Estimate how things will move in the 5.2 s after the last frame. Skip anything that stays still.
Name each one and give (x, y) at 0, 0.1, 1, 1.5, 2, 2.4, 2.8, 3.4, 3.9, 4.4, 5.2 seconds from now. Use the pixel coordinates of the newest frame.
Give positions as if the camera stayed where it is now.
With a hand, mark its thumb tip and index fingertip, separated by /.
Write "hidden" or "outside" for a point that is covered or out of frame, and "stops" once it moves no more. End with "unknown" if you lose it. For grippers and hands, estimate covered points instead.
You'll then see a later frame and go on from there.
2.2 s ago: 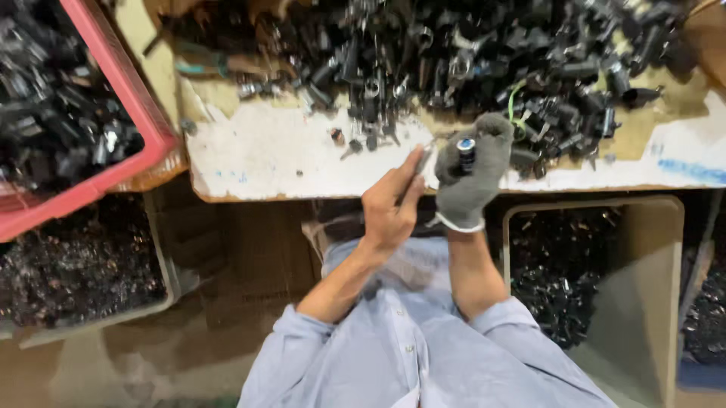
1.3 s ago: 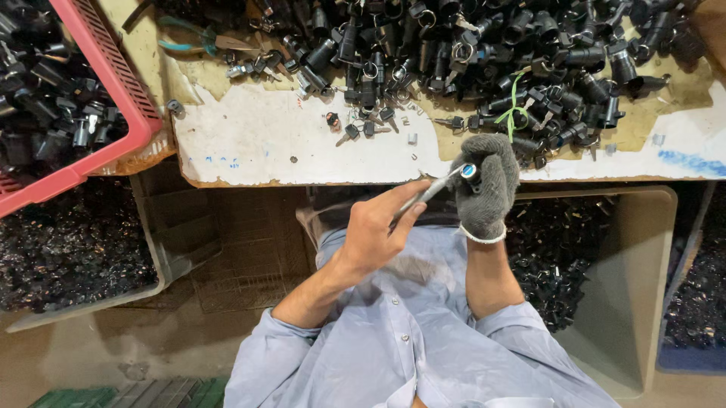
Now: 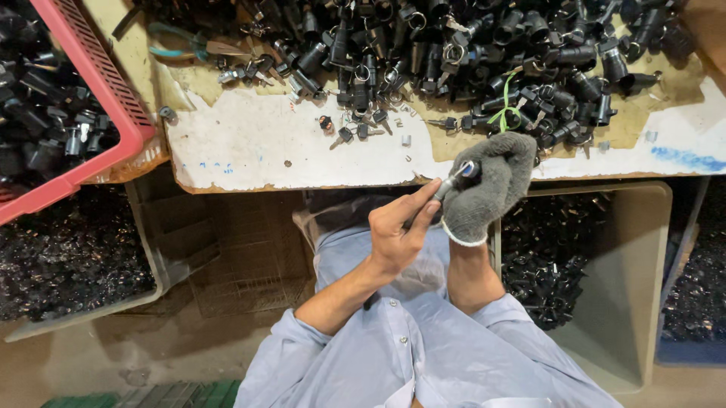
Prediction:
black lock cylinder with metal end: (470, 171) (468, 167) (457, 139) (459, 120) (462, 110) (486, 149) (494, 168) (484, 171) (480, 154) (454, 139) (454, 120)
slim silver screwdriver: (438, 194) (435, 192) (436, 170) (439, 149) (439, 139) (442, 166) (443, 188) (433, 190) (422, 181) (364, 143) (361, 108)
left hand: (436, 203)/(435, 179) (435, 200)/(433, 177) (437, 182)/(431, 156) (442, 159)/(437, 136) (440, 150)/(441, 130) (437, 179)/(444, 150) (436, 200)/(448, 173) (421, 205)/(431, 178) (421, 197)/(424, 164) (373, 145)/(370, 120) (366, 115)/(359, 90)
right hand: (493, 152)/(494, 149) (488, 150)/(492, 145) (477, 118)/(470, 114) (480, 95)/(476, 89) (488, 82)/(485, 76) (531, 135)/(504, 110) (479, 182)/(495, 143) (464, 173)/(488, 143) (454, 157)/(463, 149) (433, 135)/(450, 128) (434, 117)/(448, 102)

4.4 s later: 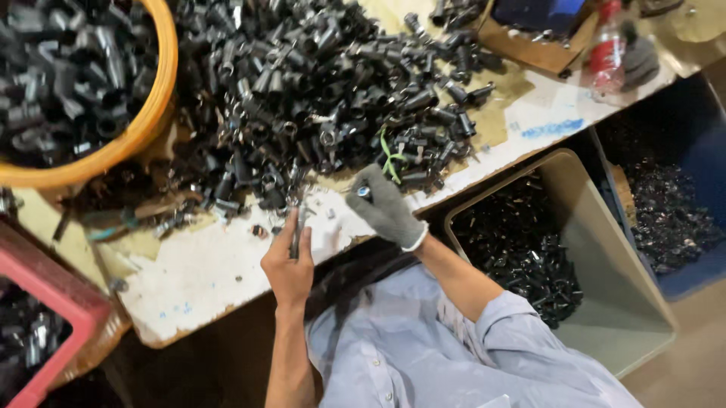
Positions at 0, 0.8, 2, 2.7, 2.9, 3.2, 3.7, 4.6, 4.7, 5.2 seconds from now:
black lock cylinder with metal end: (365, 194) (361, 180) (343, 197) (335, 201) (332, 205) (328, 211) (321, 222) (328, 206) (329, 205) (332, 197)
slim silver screwdriver: (297, 230) (287, 204) (289, 214) (292, 204) (295, 205) (296, 196) (290, 206) (324, 237) (306, 215) (304, 212)
left hand: (306, 228)/(294, 210) (293, 207)/(279, 191) (293, 219)/(281, 207) (294, 208)/(282, 193) (296, 205)/(282, 189) (300, 205)/(283, 186) (295, 204)/(273, 188) (332, 229)/(309, 213) (318, 227)/(295, 210) (314, 211)/(297, 192)
right hand: (348, 198)/(358, 187) (344, 185)/(348, 169) (331, 200)/(333, 186) (326, 203)/(327, 191) (313, 215)/(313, 209) (312, 222)/(312, 212) (305, 221)/(306, 211) (313, 225)/(315, 218) (316, 215)/(321, 209) (325, 204)/(323, 191)

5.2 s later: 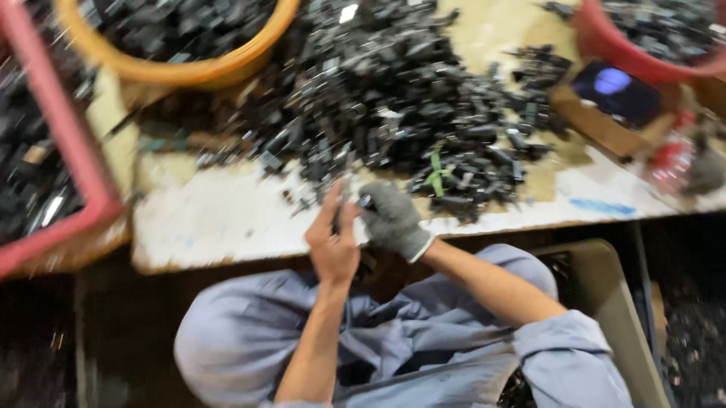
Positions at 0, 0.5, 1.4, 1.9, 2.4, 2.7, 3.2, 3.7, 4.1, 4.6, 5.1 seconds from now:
black lock cylinder with metal end: (369, 204) (382, 207) (411, 215) (404, 222) (415, 213) (407, 209) (399, 198) (393, 188) (390, 185) (402, 194) (399, 195)
slim silver screwdriver: (340, 202) (336, 207) (372, 229) (373, 232) (385, 224) (382, 218) (381, 214) (377, 209) (368, 207) (358, 216) (364, 222)
left hand: (351, 204)/(342, 181) (344, 211)/(337, 191) (372, 239)/(372, 217) (374, 241)/(374, 219) (387, 231)/(381, 212) (383, 226)/(376, 208) (382, 224)/(374, 206) (380, 219)/(372, 201) (366, 213)/(364, 198) (357, 223)/(355, 205) (365, 229)/(362, 210)
right hand: (359, 207)/(363, 194) (370, 207)/(374, 195) (435, 192)/(402, 209) (413, 205)/(397, 218) (415, 206)/(416, 201) (413, 202)/(420, 191) (402, 189)/(406, 184) (406, 179)/(397, 180) (413, 168)/(392, 173) (389, 199)/(395, 183) (384, 196)/(392, 178)

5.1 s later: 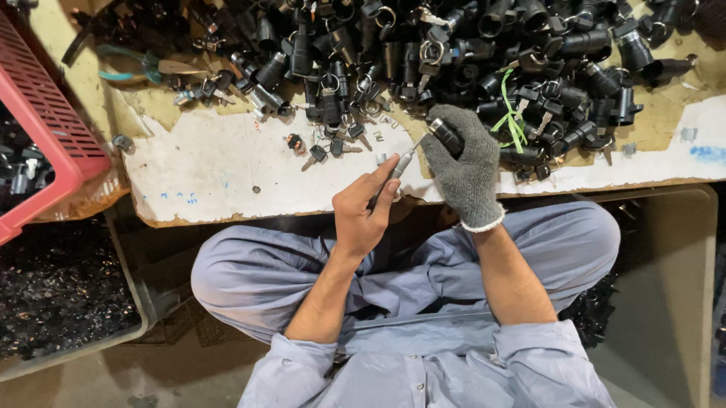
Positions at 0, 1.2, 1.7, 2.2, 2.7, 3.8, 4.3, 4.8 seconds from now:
black lock cylinder with metal end: (446, 136) (444, 142) (455, 131) (470, 138) (477, 139) (493, 144) (493, 148) (497, 139)
slim silver screwdriver: (396, 171) (406, 168) (425, 166) (443, 172) (453, 172) (466, 174) (462, 178) (457, 172)
left hand: (397, 180)/(394, 156) (404, 179)/(403, 156) (420, 178)/(420, 151) (440, 190)/(440, 160) (450, 198)/(449, 164) (462, 213)/(465, 172) (460, 214)/(460, 176) (458, 199)/(453, 165)
right hand: (425, 137)/(438, 111) (429, 143)/(439, 110) (448, 137)/(459, 114) (479, 138)/(473, 129) (486, 139)/(492, 123) (468, 149)/(469, 138) (470, 148)/(465, 141) (499, 145)/(489, 136)

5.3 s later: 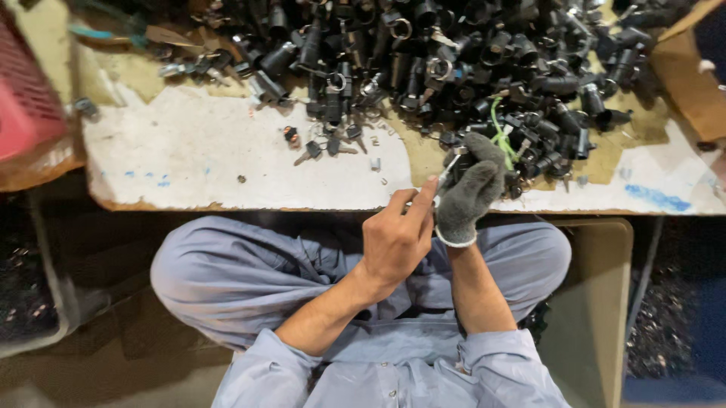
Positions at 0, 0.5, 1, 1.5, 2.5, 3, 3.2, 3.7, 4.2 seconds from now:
slim silver screwdriver: (438, 182) (442, 186) (411, 203) (411, 187) (436, 185) (447, 184) (416, 178) (386, 130) (378, 131)
left hand: (427, 209)/(434, 178) (434, 215)/(439, 181) (423, 211)/(425, 182) (415, 205)/(416, 181) (428, 220)/(435, 185) (449, 199)/(450, 171) (422, 192)/(421, 163) (378, 155)/(384, 129) (357, 174)/(360, 151)
right hand: (488, 161)/(468, 147) (465, 162)/(460, 157) (453, 157)/(461, 160) (445, 152)/(455, 154) (434, 170)/(454, 155) (460, 157)/(468, 144) (490, 158)/(490, 146) (488, 154)/(485, 149) (448, 137)/(469, 148)

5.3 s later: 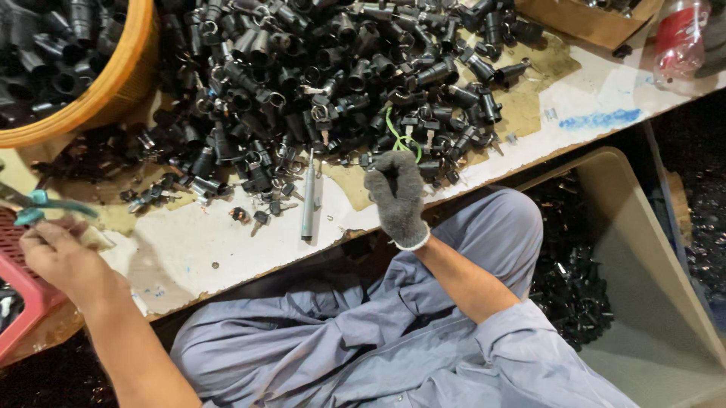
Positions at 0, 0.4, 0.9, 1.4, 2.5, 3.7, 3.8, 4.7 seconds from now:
black lock cylinder with metal end: (386, 173) (370, 166) (385, 189) (388, 200) (383, 215) hidden hidden (386, 198)
teal-handled long-nose pliers: (34, 205) (176, 208) (341, 231) (342, 238) (359, 253) (360, 255) (362, 253) (365, 249)
left hand: (44, 216)/(54, 216) (181, 240)/(183, 204) (344, 251)/(338, 239) (347, 254)/(336, 242) (370, 262)/(365, 260) (380, 262)/(363, 266) (381, 260)/(367, 265) (384, 245)/(379, 243)
right hand: (372, 173)/(380, 168) (374, 153)/(375, 153) (393, 169)/(390, 174) (392, 172)/(386, 184) (385, 204)/(377, 206) (378, 214)/(384, 214) (371, 210)/(382, 214) (356, 184)/(379, 199)

